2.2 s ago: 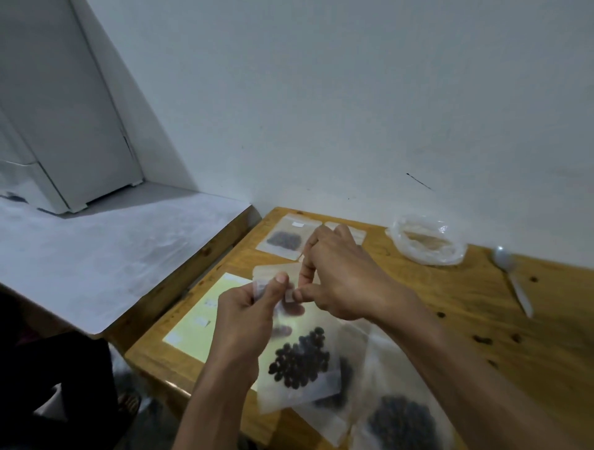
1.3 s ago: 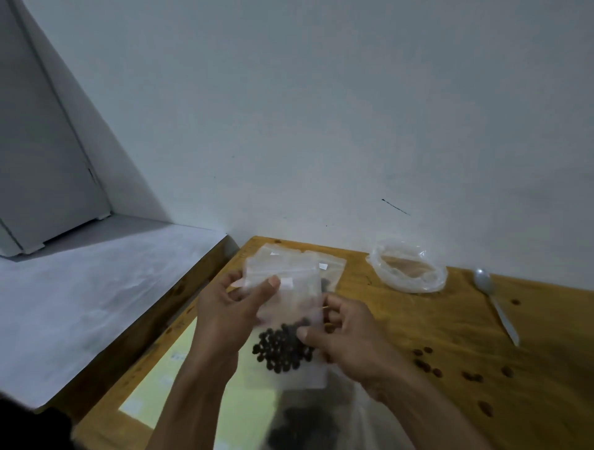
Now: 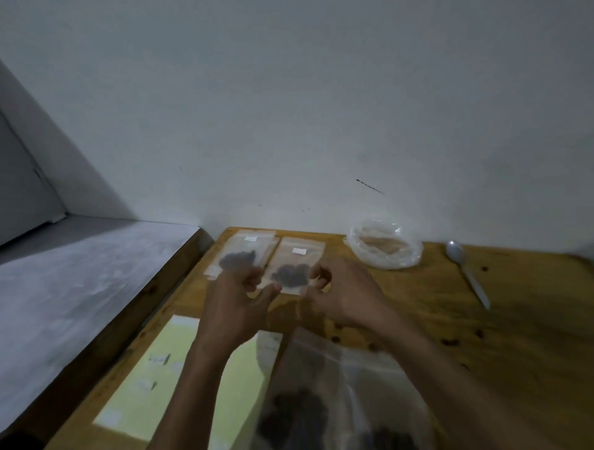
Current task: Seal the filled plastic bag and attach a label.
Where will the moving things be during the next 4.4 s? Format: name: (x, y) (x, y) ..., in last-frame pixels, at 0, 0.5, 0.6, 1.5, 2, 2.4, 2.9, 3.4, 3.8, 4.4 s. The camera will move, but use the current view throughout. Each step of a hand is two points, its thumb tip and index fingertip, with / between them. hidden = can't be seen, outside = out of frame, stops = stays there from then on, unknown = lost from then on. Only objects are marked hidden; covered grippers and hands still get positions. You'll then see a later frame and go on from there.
clear zip bag of black granules: (385, 418) outside outside (144, 438) (133, 424) (165, 406) (232, 388) (255, 351) (285, 281) (297, 263)
small white label: hidden (232, 360) (232, 360) hidden hidden (169, 341) (213, 332) (246, 302) (285, 249) (298, 244)
left hand: (280, 280)/(264, 266) (381, 387)/(352, 397) (377, 386)/(361, 378) (106, 367)/(126, 375) (91, 359)/(107, 367) (129, 338)/(148, 345) (197, 312)/(220, 319) (245, 298)/(242, 287) (282, 262)/(262, 247) (295, 256)/(280, 242)
right hand: (300, 285)/(307, 272) (410, 398)/(417, 355) (410, 396)/(419, 345) (225, 334)/(238, 350) (214, 346)/(232, 357) (184, 331)/(187, 327) (220, 315)/(226, 310) (249, 292)/(269, 288) (295, 280)/(298, 258) (306, 256)/(320, 243)

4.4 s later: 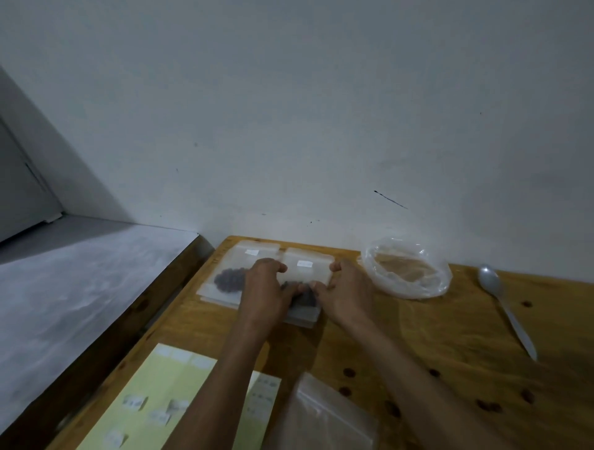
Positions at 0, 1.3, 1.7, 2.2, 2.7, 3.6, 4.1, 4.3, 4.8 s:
clear zip bag of black granules: (325, 427) outside outside outside outside (243, 426) (295, 301) (296, 275) (274, 269)
small white label: (180, 405) (180, 405) (177, 406) (174, 406) (141, 390) (232, 372) (297, 264) (302, 244) (282, 244)
left hand: (299, 279)/(283, 261) (311, 402)/(298, 400) outside/(200, 440) outside (36, 435)/(65, 439) (219, 394)/(222, 389) (290, 305)/(249, 271) (300, 298)/(268, 261) (273, 282)/(252, 259)
right hand: (313, 279)/(330, 263) (341, 417)/(357, 395) (226, 397)/(232, 404) (169, 411)/(194, 407) (123, 413)/(139, 407) (220, 399)/(245, 360) (302, 315)/(316, 287) (302, 280)/(331, 257) (275, 269)/(300, 250)

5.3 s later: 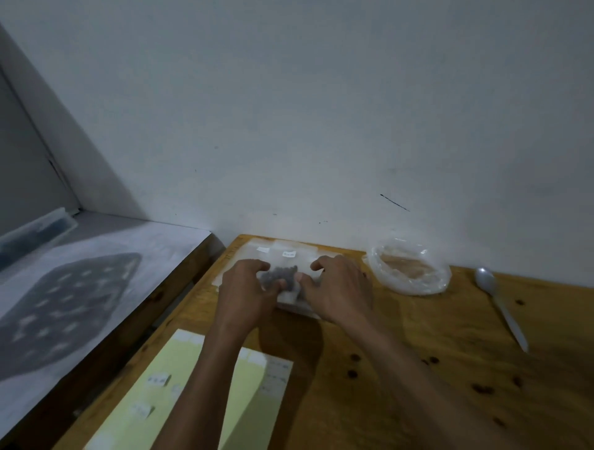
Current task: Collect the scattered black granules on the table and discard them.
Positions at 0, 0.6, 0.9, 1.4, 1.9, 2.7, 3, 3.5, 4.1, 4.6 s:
loose black granules: (431, 361) (431, 361) (431, 361) (431, 361) (431, 361) (431, 361) (430, 368) (436, 380) (436, 380) (441, 382)
left hand: (287, 279)/(268, 262) (326, 364)/(336, 372) (326, 366)/(340, 373) (324, 368)/(335, 367) (325, 369)/(337, 374) (372, 368)/(374, 339) (376, 371)/(376, 339) (368, 365)/(373, 338) (377, 369)/(376, 347) (367, 365)/(373, 340)
right hand: (296, 271)/(310, 263) (355, 346)/(351, 334) (353, 346)/(350, 343) (388, 360)/(372, 363) (382, 371)/(381, 386) (399, 387)/(396, 387) (456, 378)/(438, 392) (443, 382)/(443, 383) (470, 386)/(454, 402) (437, 379)/(435, 383)

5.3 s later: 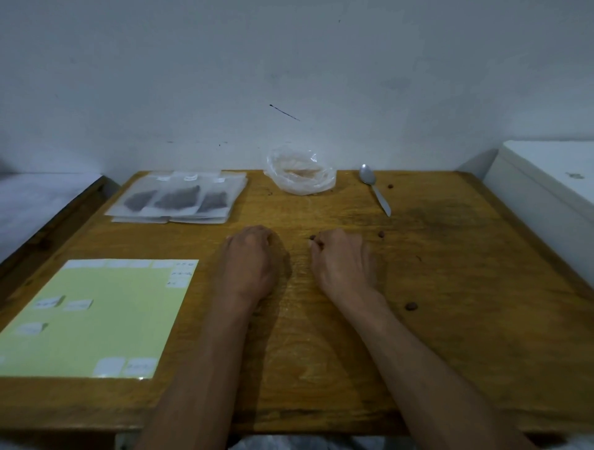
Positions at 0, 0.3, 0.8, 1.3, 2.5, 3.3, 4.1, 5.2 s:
loose black granules: (319, 241) (347, 237) (351, 229) (355, 222) (396, 234) (376, 242) (369, 241) (438, 261)
left hand: (269, 243)/(271, 228) (266, 241)/(271, 227) (266, 242)/(271, 229) (261, 243)/(271, 235) (326, 229)/(324, 221) (326, 230)/(324, 219) (327, 230)/(324, 219) (328, 239)/(323, 228)
right hand: (313, 235)/(315, 249) (327, 228)/(322, 242) (313, 228)/(313, 225) (352, 208)/(350, 208) (376, 227)/(378, 230) (355, 240)/(354, 238) (347, 238)/(350, 242) (423, 240)/(425, 245)

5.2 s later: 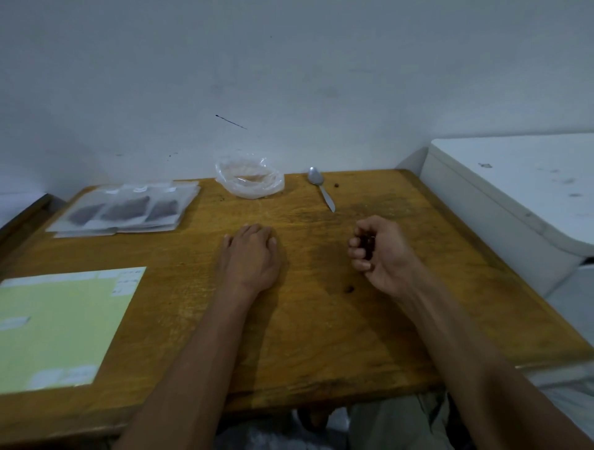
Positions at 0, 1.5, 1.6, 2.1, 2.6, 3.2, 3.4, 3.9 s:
loose black granules: (368, 245) (382, 239) (385, 244) (379, 232) (373, 221) hidden hidden hidden
left hand: (273, 235)/(270, 226) (302, 221)/(297, 214) (302, 221)/(296, 213) (301, 222)/(296, 213) (302, 221)/(296, 213) (309, 209)/(299, 206) (308, 208)/(298, 207) (307, 210)/(297, 201)
right hand: (354, 228)/(355, 232) (345, 257)/(347, 251) (350, 262)/(352, 254) (342, 255)/(343, 255) (366, 200)/(363, 208) (330, 178)/(336, 188) (333, 179)/(337, 187) (337, 180)/(342, 188)

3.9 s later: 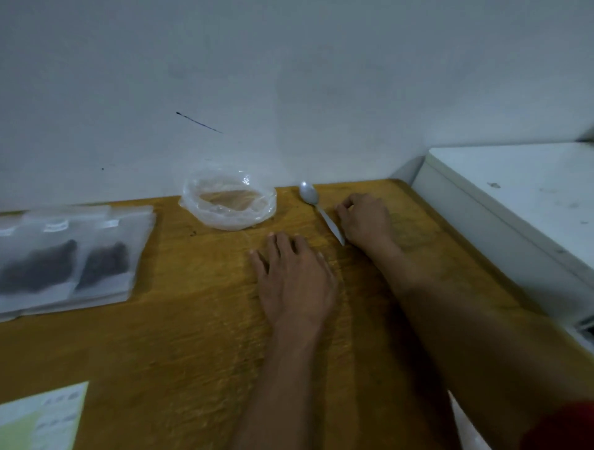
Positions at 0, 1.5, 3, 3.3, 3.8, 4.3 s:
crumpled clear plastic bag: (227, 199) (227, 199) (227, 199) (227, 199) (228, 200) (273, 209)
left hand: (319, 251)/(298, 235) outside/(580, 341) (586, 405)/(555, 360) (438, 339)/(412, 304) (225, 240)/(168, 164) (288, 234)/(252, 195)
right hand: (340, 201)/(343, 210) outside outside (510, 368)/(517, 340) (253, 237)/(287, 173) (310, 226)/(328, 201)

